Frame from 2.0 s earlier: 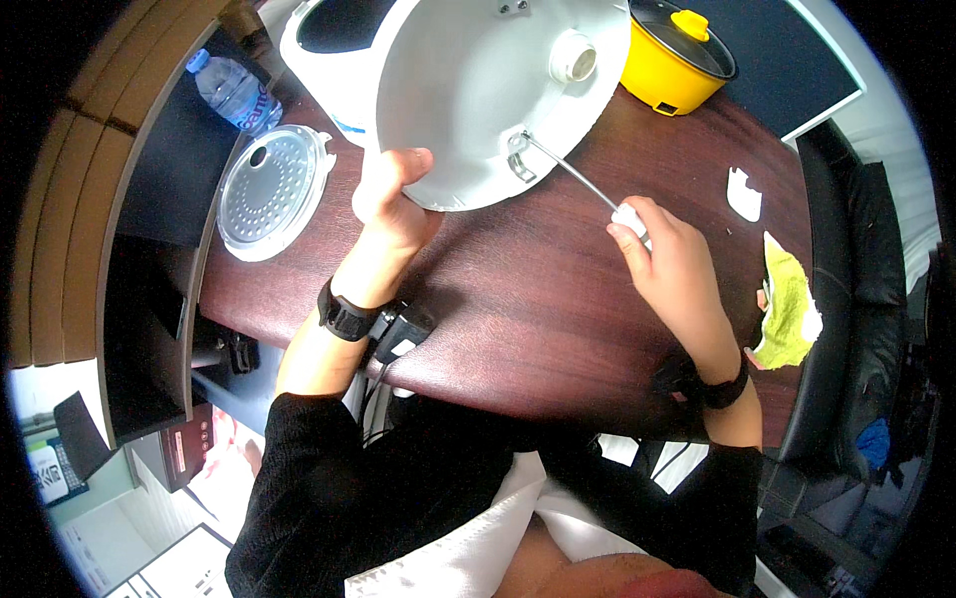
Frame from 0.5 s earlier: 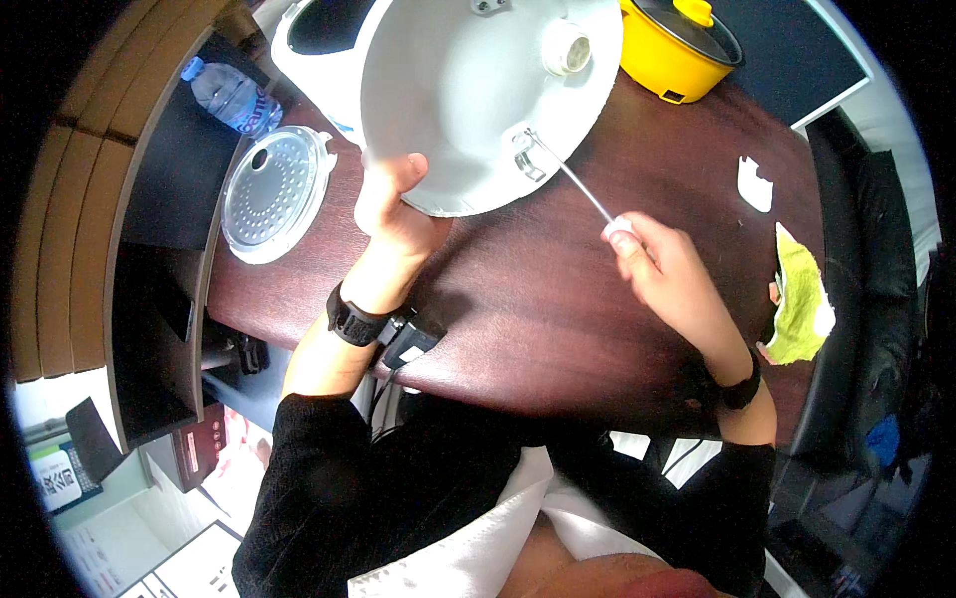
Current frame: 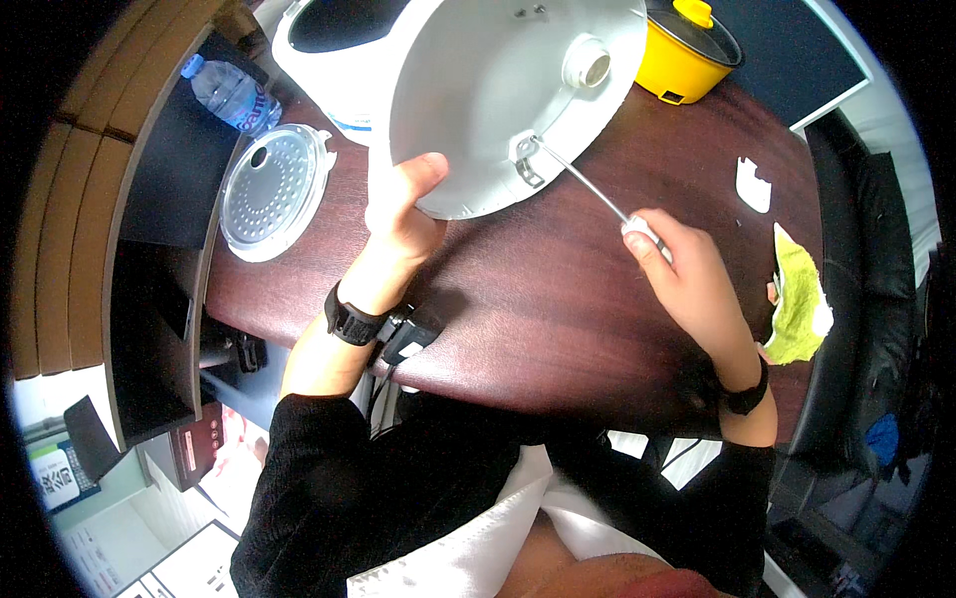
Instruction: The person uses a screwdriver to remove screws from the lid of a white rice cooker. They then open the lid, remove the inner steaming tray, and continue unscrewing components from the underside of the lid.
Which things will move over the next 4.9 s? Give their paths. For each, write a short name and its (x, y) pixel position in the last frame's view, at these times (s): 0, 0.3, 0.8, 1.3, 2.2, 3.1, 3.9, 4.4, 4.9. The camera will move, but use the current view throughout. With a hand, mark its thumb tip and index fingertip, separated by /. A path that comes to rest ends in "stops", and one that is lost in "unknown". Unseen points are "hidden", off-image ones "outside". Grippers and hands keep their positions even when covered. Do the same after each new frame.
white rice cooker lid: (505, 93) (488, 90) (500, 94) (478, 94) (474, 96) (485, 91) (477, 103) (477, 98) (464, 96)
screwdriver with grey and white handle: (626, 221) (603, 237) (623, 216) (603, 234) (604, 237) (610, 234) (611, 236) (625, 229) (606, 240)
left hand: (423, 159)/(437, 99) (415, 163)/(420, 92) (420, 175)/(428, 98) (408, 187)/(422, 108) (410, 187)/(427, 108) (422, 178)/(435, 99) (401, 195)/(423, 111) (376, 158)/(396, 92) (395, 174)/(417, 103)
right hand: (631, 233)/(631, 228) (623, 234)/(592, 269) (625, 232)/(628, 231) (611, 236)/(598, 263) (617, 234)/(591, 272) (622, 233)/(599, 268) (605, 248)/(607, 264) (622, 244)/(626, 249) (622, 247)/(593, 271)

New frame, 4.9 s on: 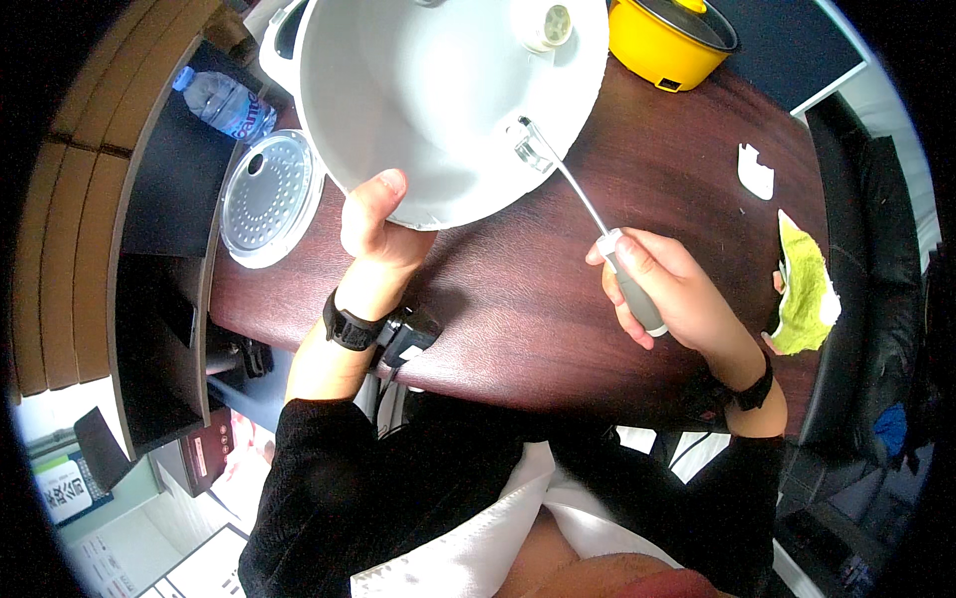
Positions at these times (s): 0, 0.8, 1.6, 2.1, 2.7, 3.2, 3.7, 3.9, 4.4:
white rice cooker lid: (451, 93) (455, 101) (447, 98) (469, 105) (456, 95) (448, 90) (456, 96) stops
screwdriver with grey and white handle: (605, 233) (617, 212) (604, 228) (623, 205) (608, 223) (610, 227) (617, 220) (616, 216) (604, 231)
left hand: (384, 177)/(405, 103) (385, 188)/(403, 105) (390, 185)/(405, 108) (403, 192)/(422, 115) (401, 192)/(409, 115) (365, 183)/(383, 104) (375, 200)/(398, 114) (382, 192)/(401, 111) (394, 193)/(409, 118)
right hand: (622, 240)/(594, 265) (623, 233)/(626, 226) (624, 230)/(590, 261) (629, 219)/(630, 210) (628, 219)/(596, 258) (631, 225)/(597, 265) (624, 234)/(620, 246) (624, 228)/(614, 242) (624, 225)/(585, 264)

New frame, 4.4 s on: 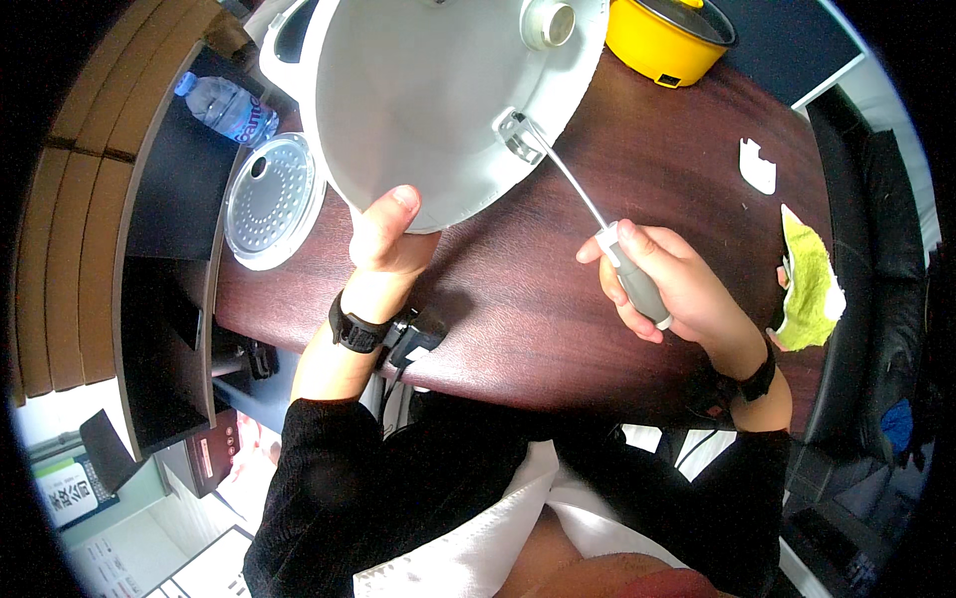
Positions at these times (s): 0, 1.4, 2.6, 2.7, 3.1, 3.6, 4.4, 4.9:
white rice cooker lid: (454, 93) (455, 103) (466, 102) (469, 102) (461, 97) (476, 102) (464, 103) (449, 98)
screwdriver with grey and white handle: (603, 227) (614, 219) (616, 214) (619, 208) (611, 220) (619, 209) (616, 220) (615, 218)
left hand: (392, 193)/(407, 119) (408, 215)/(429, 132) (412, 199)/(410, 113) (416, 197)/(413, 113) (400, 192)/(414, 116) (410, 207)/(416, 128) (398, 190)/(407, 123) (385, 193)/(405, 118)
right hand: (624, 221)/(585, 261) (618, 229)/(610, 252) (615, 227)/(614, 245) (617, 225)/(624, 225) (617, 224)/(607, 250) (619, 225)/(621, 223) (625, 223)/(612, 245) (622, 225)/(612, 243)

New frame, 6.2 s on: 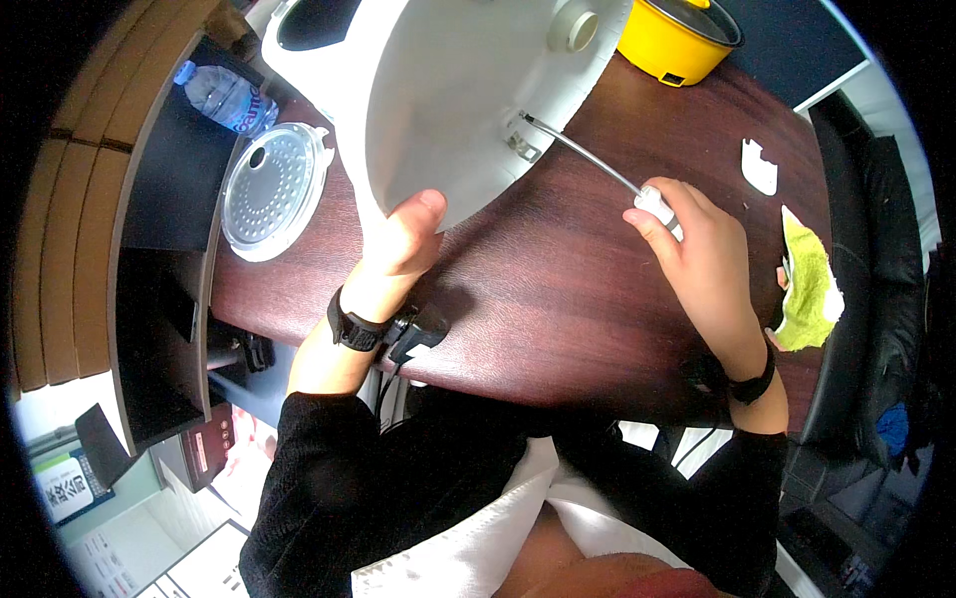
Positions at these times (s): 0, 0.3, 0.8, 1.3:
screwdriver with grey and white handle: (636, 191) (619, 216) (636, 190) (621, 219)
right hand: (638, 204)/(649, 192) (632, 214)/(613, 251) (635, 206)/(647, 196) (633, 214)/(621, 255)

